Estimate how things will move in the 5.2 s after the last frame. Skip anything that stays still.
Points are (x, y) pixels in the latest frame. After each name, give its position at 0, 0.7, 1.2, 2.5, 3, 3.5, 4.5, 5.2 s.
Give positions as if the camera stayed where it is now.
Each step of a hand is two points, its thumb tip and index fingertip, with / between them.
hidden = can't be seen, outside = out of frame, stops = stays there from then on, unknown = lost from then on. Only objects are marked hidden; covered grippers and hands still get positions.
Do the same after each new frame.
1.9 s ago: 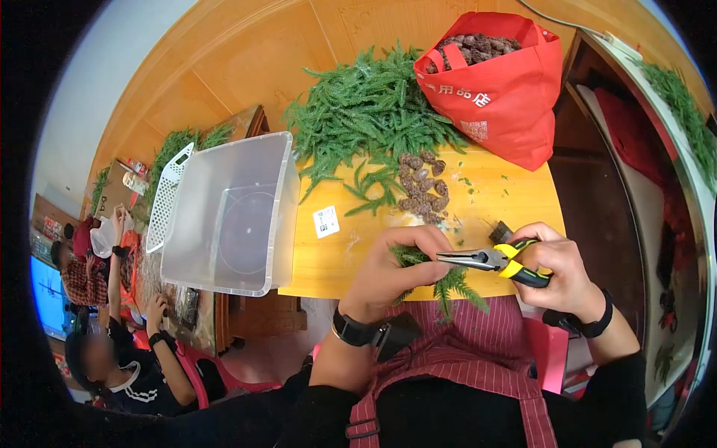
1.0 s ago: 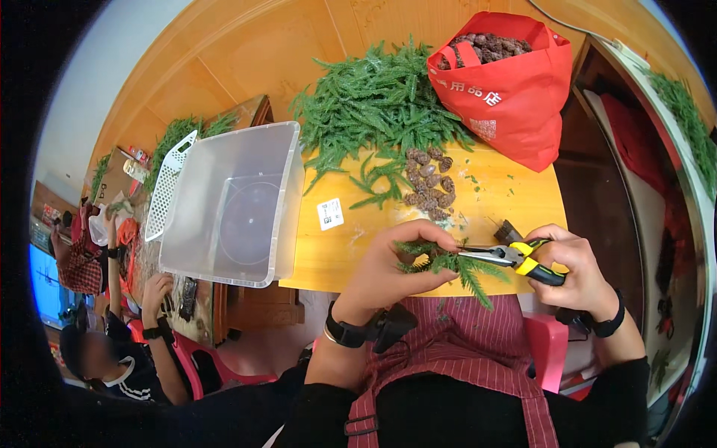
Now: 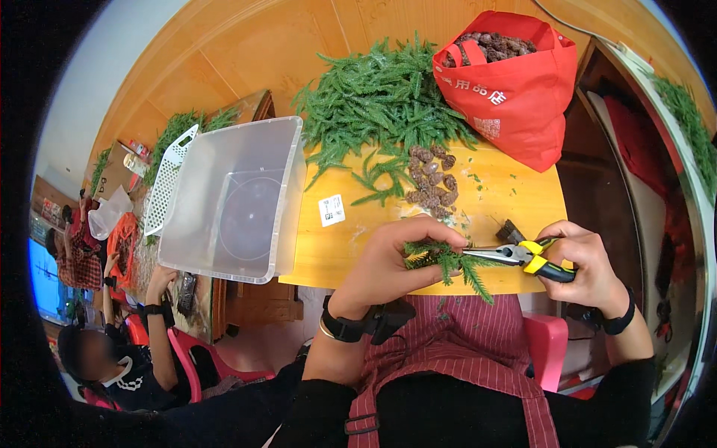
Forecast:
yellow and black needle-nose pliers: (525, 256) (528, 256) (529, 256) (539, 291) (551, 301) (555, 319) (537, 308) (535, 252)
green fir sprig with pine cone attached: (448, 259) (452, 259) (453, 260) (470, 276) (475, 288) (479, 304) (451, 289) (459, 260)
left hand: (442, 269)/(458, 243) (454, 275)/(463, 244) (456, 276)/(463, 246) (473, 294)/(476, 275) (477, 308)/(485, 285) (475, 315)/(492, 308) (451, 297)/(465, 294) (472, 274)/(471, 252)
right hand: (543, 279)/(557, 272) (547, 278)/(560, 270) (548, 278)/(561, 271) (566, 305)/(553, 327) (580, 324)/(562, 337) (586, 340)/(573, 350) (570, 329)/(569, 324) (552, 274)/(561, 265)

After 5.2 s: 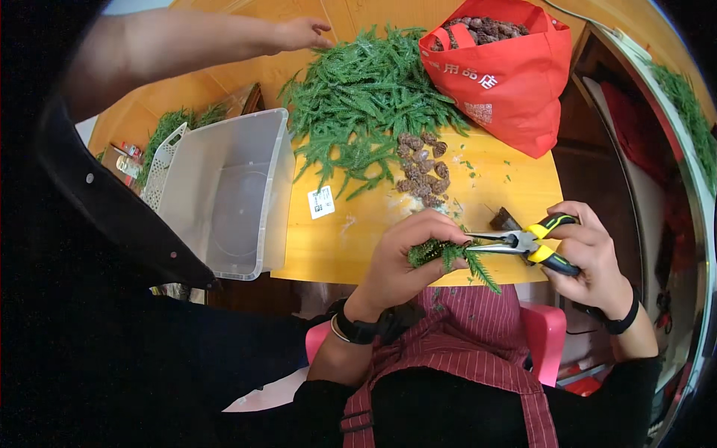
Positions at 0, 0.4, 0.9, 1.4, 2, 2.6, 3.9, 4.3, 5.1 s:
yellow and black needle-nose pliers: (531, 242) (530, 244) (530, 247) (530, 251) (533, 242) (535, 245) (527, 182) (515, 185) (517, 182)
green fir sprig with pine cone attached: (449, 252) (451, 254) (452, 252) (454, 254) (459, 253) (458, 246) (426, 221) (400, 198) (261, 176)
left hand: (464, 266)/(462, 243) (465, 265)/(462, 246) (465, 261)/(463, 245) (467, 263)/(465, 247) (471, 261)/(470, 240) (467, 261)/(473, 236) (410, 208)/(417, 188) (389, 202)/(386, 169) (272, 181)/(242, 159)
right hand: (548, 265)/(559, 256) (552, 264)/(556, 252) (544, 266)/(563, 259) (535, 280)/(568, 265) (539, 283)/(561, 259) (544, 269)/(554, 240) (537, 201)/(546, 200) (533, 199)/(539, 192) (457, 239)/(456, 190)

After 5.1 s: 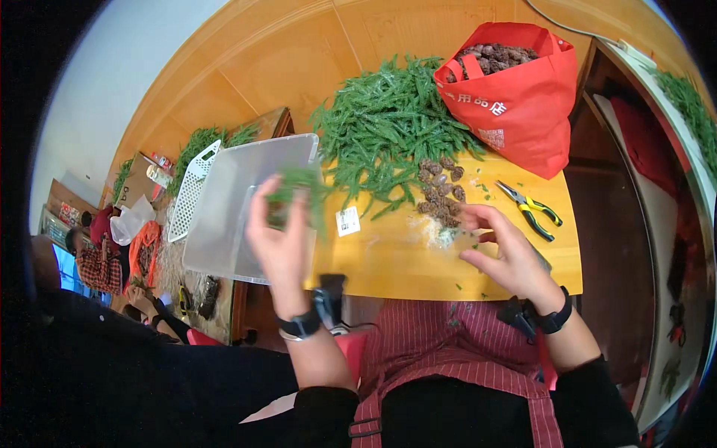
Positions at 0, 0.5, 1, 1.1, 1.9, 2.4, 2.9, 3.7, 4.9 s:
green fir sprig with pine cone attached: (294, 195) (276, 200) stops
green fir sprig: (391, 188) (391, 183) (404, 187) (416, 188) (462, 209) (477, 214) (476, 203) (469, 211) (468, 214)
left hand: (303, 200)/(277, 179) (404, 209)/(395, 189) (382, 184)/(397, 180) (392, 193)/(409, 188) (439, 225)/(447, 207) (435, 254)/(445, 215) (459, 251)/(459, 198) (458, 221)/(462, 205) (459, 226)/(463, 212)
right hand: (467, 254)/(466, 209) (505, 239)/(508, 245) (484, 231)/(481, 228) (477, 215)/(471, 203) (484, 220)/(484, 187) (493, 214)/(507, 203) (492, 205)/(500, 195) (494, 210)/(498, 197) (487, 229)/(490, 214)

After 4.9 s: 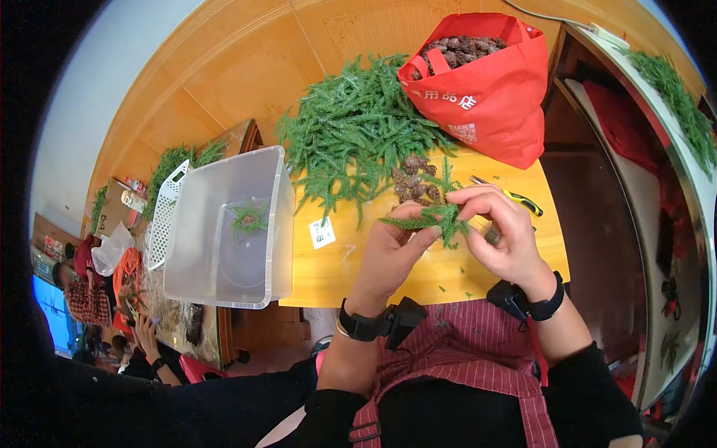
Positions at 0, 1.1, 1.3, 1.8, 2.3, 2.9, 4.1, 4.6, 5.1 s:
yellow and black needle-nose pliers: (504, 194) (515, 214) (498, 222) (482, 230) (478, 241) (480, 251) (472, 242) (498, 193) (493, 192)
green fir sprig: (445, 217) (447, 210) (453, 209) (459, 211) (464, 231) (462, 240) (451, 249) (422, 236) (422, 236)
left hand: (436, 231)/(439, 216) (440, 237)/(435, 228) (444, 237)/(440, 230) (446, 241)/(451, 229) (445, 258)/(450, 238) (437, 285)/(450, 257) (442, 260)/(451, 246) (387, 245)/(377, 214) (398, 218)/(393, 204)
right hand: (466, 231)/(468, 215) (542, 229)/(516, 232) (513, 256)/(508, 247) (497, 260)/(510, 249) (500, 264)/(510, 252) (506, 264)/(515, 255) (498, 268)/(502, 256) (513, 220)/(522, 209) (480, 226)/(485, 220)

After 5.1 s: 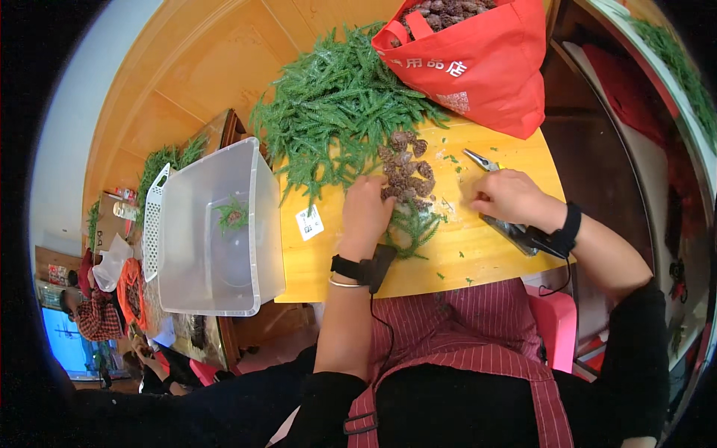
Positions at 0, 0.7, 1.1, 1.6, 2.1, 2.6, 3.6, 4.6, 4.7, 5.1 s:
small brown pine cone: (389, 194) (381, 191) (417, 184) (421, 192) (428, 197) (430, 194) (429, 204) (432, 205) (431, 205) (446, 222)
thin brown wire piece: hidden (492, 154) (472, 183) (442, 194) (411, 195) (441, 195) (433, 198) (444, 202) (443, 204) (459, 214)
left hand: (389, 198)/(382, 183) (377, 195)/(379, 175) (420, 206)/(399, 174) (425, 215)/(400, 189) (418, 212)/(404, 173) (411, 203)/(409, 169) (417, 203)/(415, 188) (420, 202)/(423, 167) (419, 202)/(421, 167) (435, 219)/(449, 194)
right hand: (478, 203)/(484, 197) (510, 130)/(509, 126) (516, 178)/(517, 170) (470, 196)/(477, 191) (466, 200)/(479, 193) (452, 215)/(475, 218) (461, 211)/(475, 208) (469, 217)/(480, 218) (468, 217)/(479, 218) (482, 206)/(484, 195)

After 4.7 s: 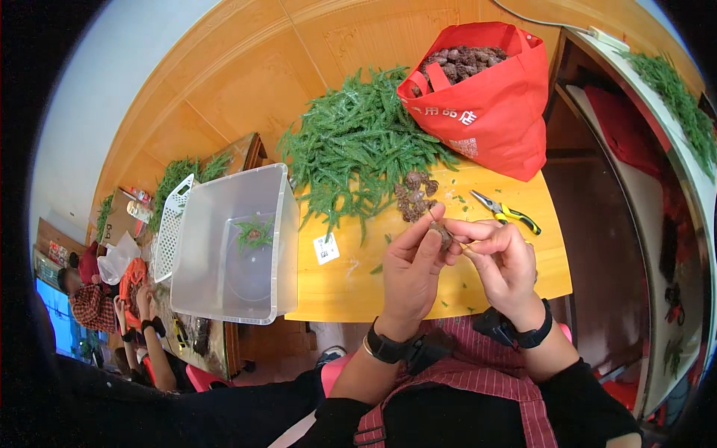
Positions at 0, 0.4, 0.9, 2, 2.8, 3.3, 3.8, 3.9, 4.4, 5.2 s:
yellow and black needle-nose pliers: (501, 211) (501, 211) (501, 211) (501, 211) (500, 211) (518, 235) (509, 251) stops
small brown pine cone: (441, 236) (453, 250) (457, 258) (455, 258) (444, 241) (437, 245) (445, 253) stops
thin brown wire piece: (451, 235) (465, 244) (465, 248) (459, 246) (450, 227) (441, 232) (449, 237) (450, 237) (451, 240) (454, 242)
left hand: (432, 232)/(435, 204) (444, 248)/(457, 227) (449, 257)/(460, 240) (451, 259)/(450, 245) (441, 244)/(439, 227) (432, 247)/(432, 233) (437, 253)/(438, 237) (436, 251)/(438, 235) (439, 253)/(440, 239) (432, 243)/(441, 237)
right hand: (472, 247)/(481, 247) (483, 236)/(486, 228) (474, 246)/(473, 246) (464, 251)/(467, 246) (518, 238)/(520, 219) (549, 263)/(543, 254) (522, 282)/(543, 267) (523, 281)/(543, 266) (524, 280)/(535, 261) (521, 280)/(542, 270)

